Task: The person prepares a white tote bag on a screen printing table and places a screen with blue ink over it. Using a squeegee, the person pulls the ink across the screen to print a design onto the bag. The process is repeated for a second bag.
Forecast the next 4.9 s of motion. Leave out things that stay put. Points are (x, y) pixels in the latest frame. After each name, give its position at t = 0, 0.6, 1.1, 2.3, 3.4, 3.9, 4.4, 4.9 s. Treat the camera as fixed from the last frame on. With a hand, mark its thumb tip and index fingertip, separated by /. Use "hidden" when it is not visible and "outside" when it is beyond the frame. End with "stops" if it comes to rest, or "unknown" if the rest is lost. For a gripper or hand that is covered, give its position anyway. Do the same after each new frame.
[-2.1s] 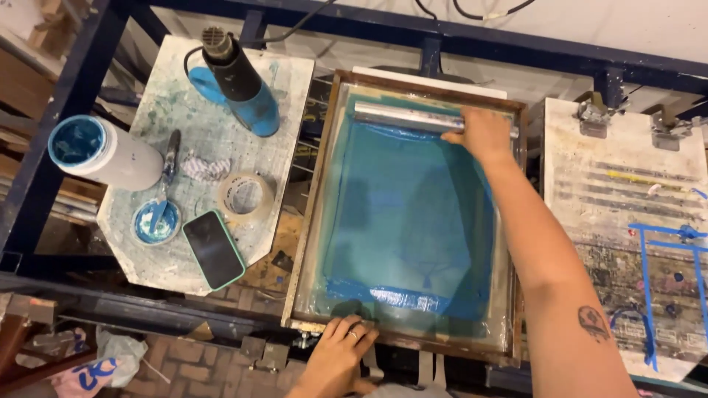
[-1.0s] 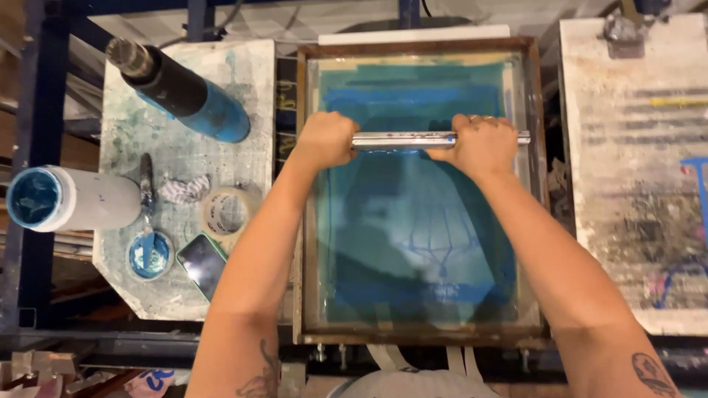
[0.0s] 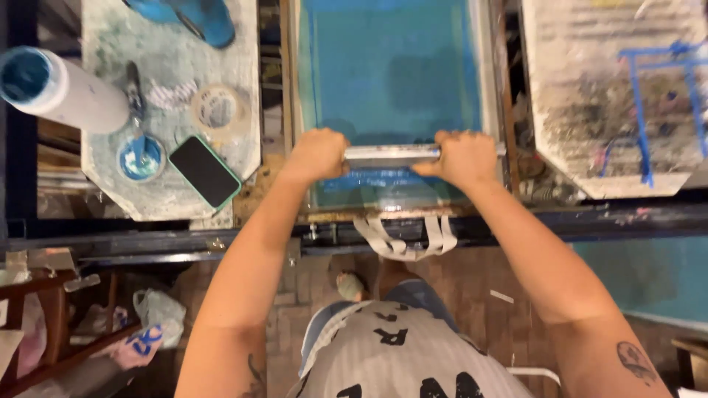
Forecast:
metal squeegee: (409, 156) outside (394, 11) (410, 107) outside outside (408, 80) (413, 158)
left hand: (345, 171)/(339, 165) (345, 17)/outside (335, 14)/(337, 5) (343, 123)/(337, 115) (342, 10)/(333, 5) outside (347, 97)/(338, 90) (354, 171)/(343, 165)
right hand: (417, 175)/(446, 153) (413, 4)/outside (411, 20)/outside (405, 119)/(436, 100) (408, 13)/outside outside (403, 93)/(434, 73) (412, 172)/(442, 151)

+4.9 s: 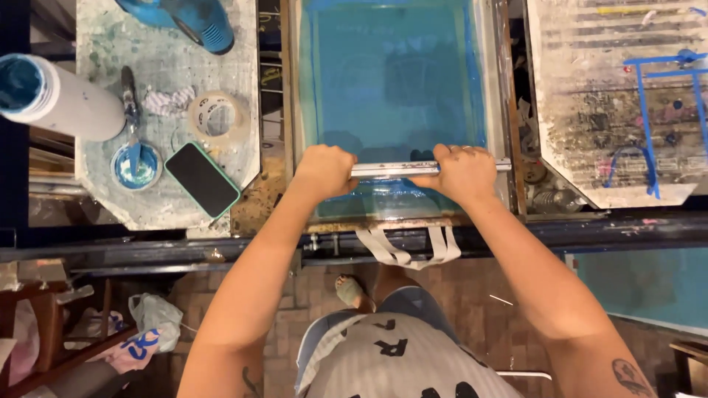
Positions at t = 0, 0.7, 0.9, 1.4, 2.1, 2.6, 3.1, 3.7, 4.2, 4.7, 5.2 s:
metal squeegee: (414, 169) (426, 96) (436, 63) (484, 84) (496, 74) (554, 66) outside outside outside outside outside
wood-framed printing screen: (396, 91) (396, 91) (396, 91) (398, 98) (400, 101) (437, 85) (603, 158) (706, 131) (682, 128) stops
left hand: (353, 181)/(341, 176) (320, 92)/(297, 68) (291, 132)/(273, 124) (289, 159)/(289, 170) (283, 158)/(287, 171) (289, 156)/(295, 162) (445, 193)/(439, 195) (593, 191)/(577, 201) (681, 196)/(641, 178) outside outside
right hand: (413, 184)/(444, 163) (441, 120)/(466, 97) (454, 92)/(472, 80) (509, 80)/(509, 96) (524, 72)/(519, 91) (588, 74)/(578, 91) outside outside outside outside outside

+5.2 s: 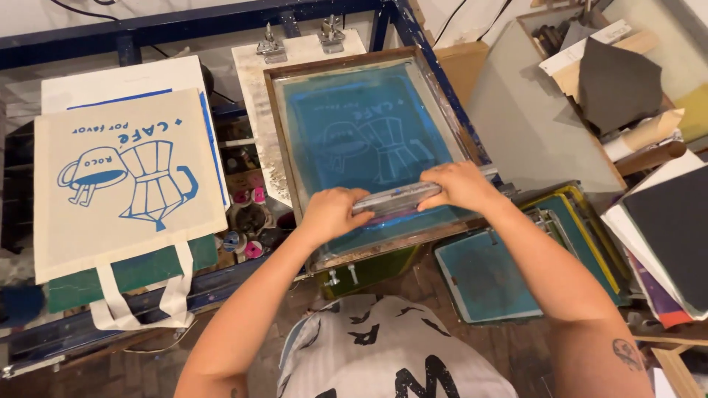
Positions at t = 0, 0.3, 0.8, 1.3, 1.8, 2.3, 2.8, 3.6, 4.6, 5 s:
metal squeegee: (415, 196) (405, 197) (410, 197) (377, 108) (347, 45) (361, 17) (354, 29) (336, 39) (456, 68) (468, 106)
left hand: (369, 217)/(368, 201) (367, 220)/(365, 202) (303, 219)/(284, 210) (296, 233)/(295, 231) (289, 234)/(293, 241) (289, 235)/(291, 243) (280, 231)/(274, 232) (276, 232)/(275, 238) (279, 230)/(278, 233) (286, 225)/(286, 221)
right hand: (422, 211)/(419, 184) (414, 212)/(412, 189) (417, 212)/(418, 192) (383, 133)/(385, 117) (353, 71)/(351, 50) (373, 47)/(374, 32) (355, 54)/(359, 46) (339, 66)/(348, 51) (440, 78)/(461, 84) (454, 100)/(476, 100)

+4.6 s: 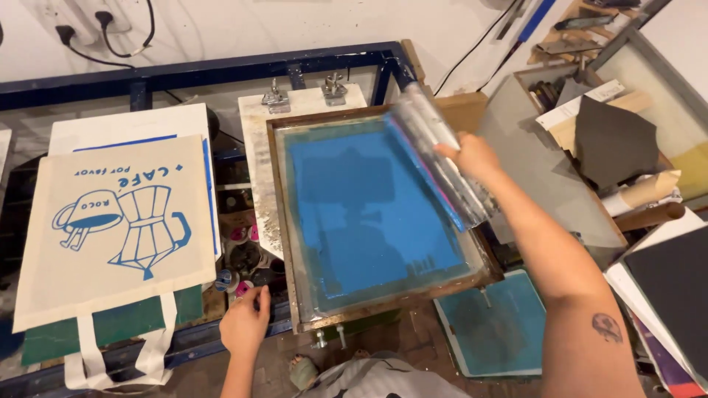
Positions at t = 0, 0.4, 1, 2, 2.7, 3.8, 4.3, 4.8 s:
metal squeegee: (442, 157) (459, 181) (466, 183) hidden hidden (192, 169) (440, 164) (473, 176)
wood-framed printing screen: (374, 210) (374, 210) (382, 201) (389, 191) (389, 191) (389, 191) (389, 191) (399, 203)
left hand: (265, 291)/(264, 292) (271, 290)/(272, 282) (301, 284)/(289, 271) (74, 371)/(85, 352) outside outside (230, 310)/(235, 301) (318, 232)/(307, 237)
right hand: (432, 148)/(454, 152) (449, 164)/(471, 162) (452, 175)/(465, 168) (372, 157)/(374, 152) outside outside (447, 176)/(472, 170) (477, 165)/(493, 175)

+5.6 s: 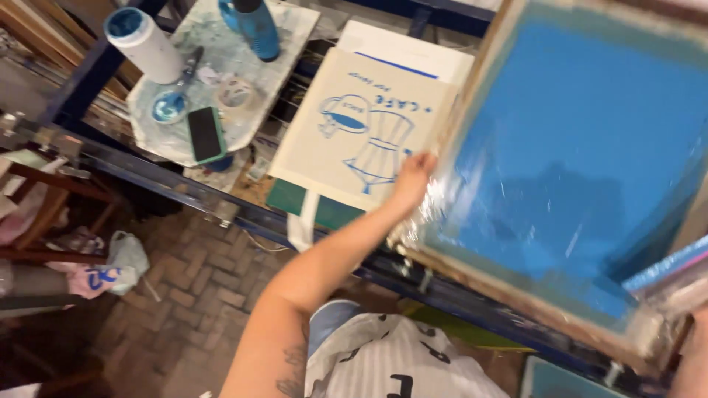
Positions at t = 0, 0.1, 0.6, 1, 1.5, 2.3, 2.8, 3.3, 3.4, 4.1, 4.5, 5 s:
metal squeegee: (634, 251) (609, 241) (443, 169) (455, 163) (445, 145) (434, 136) (437, 38) (396, 38) (394, 31) (392, 42) (401, 38) (386, 58)
wood-framed printing screen: (586, 166) (528, 123) (374, 83) (381, 103) (365, 124) (361, 129) (361, 129) (360, 137) (361, 135) (372, 137) stops
left hand: (433, 157)/(435, 158) (381, 124)/(384, 125) (250, 116)/(266, 117) (261, 124)/(273, 126) (270, 132)/(278, 135) (276, 146)/(272, 130) (313, 263)/(318, 223) (317, 239)/(322, 227) (315, 240)/(323, 228) (308, 226)/(323, 222) (364, 58)/(365, 47) (349, 87)/(347, 83)

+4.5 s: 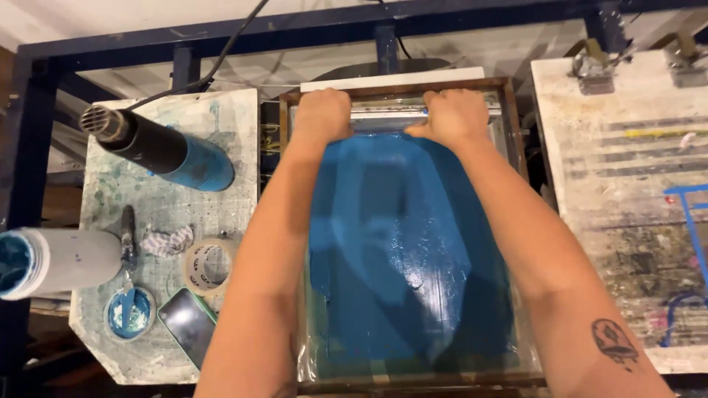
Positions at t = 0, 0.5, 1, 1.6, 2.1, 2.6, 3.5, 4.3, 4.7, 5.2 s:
metal squeegee: (407, 117) (409, 166) (414, 269) (425, 347) (420, 347) (421, 331) (404, 129) (406, 150) (413, 246) (424, 345)
left hand: (344, 133)/(339, 118) (344, 180)/(338, 175) (346, 272)/(343, 277) (349, 348)/(347, 353) outside outside/(400, 390) outside/(401, 391) (344, 161)/(336, 154) (340, 246)/(337, 248) (343, 344)/(343, 347)
right hand: (412, 132)/(435, 115) (409, 179)/(440, 160) (421, 277)/(451, 261) (435, 358)/(460, 345) (437, 358)/(462, 343) (430, 353)/(454, 314) (411, 148)/(433, 114) (414, 164)/(445, 146) (426, 251)/(453, 234) (446, 353)/(465, 340)

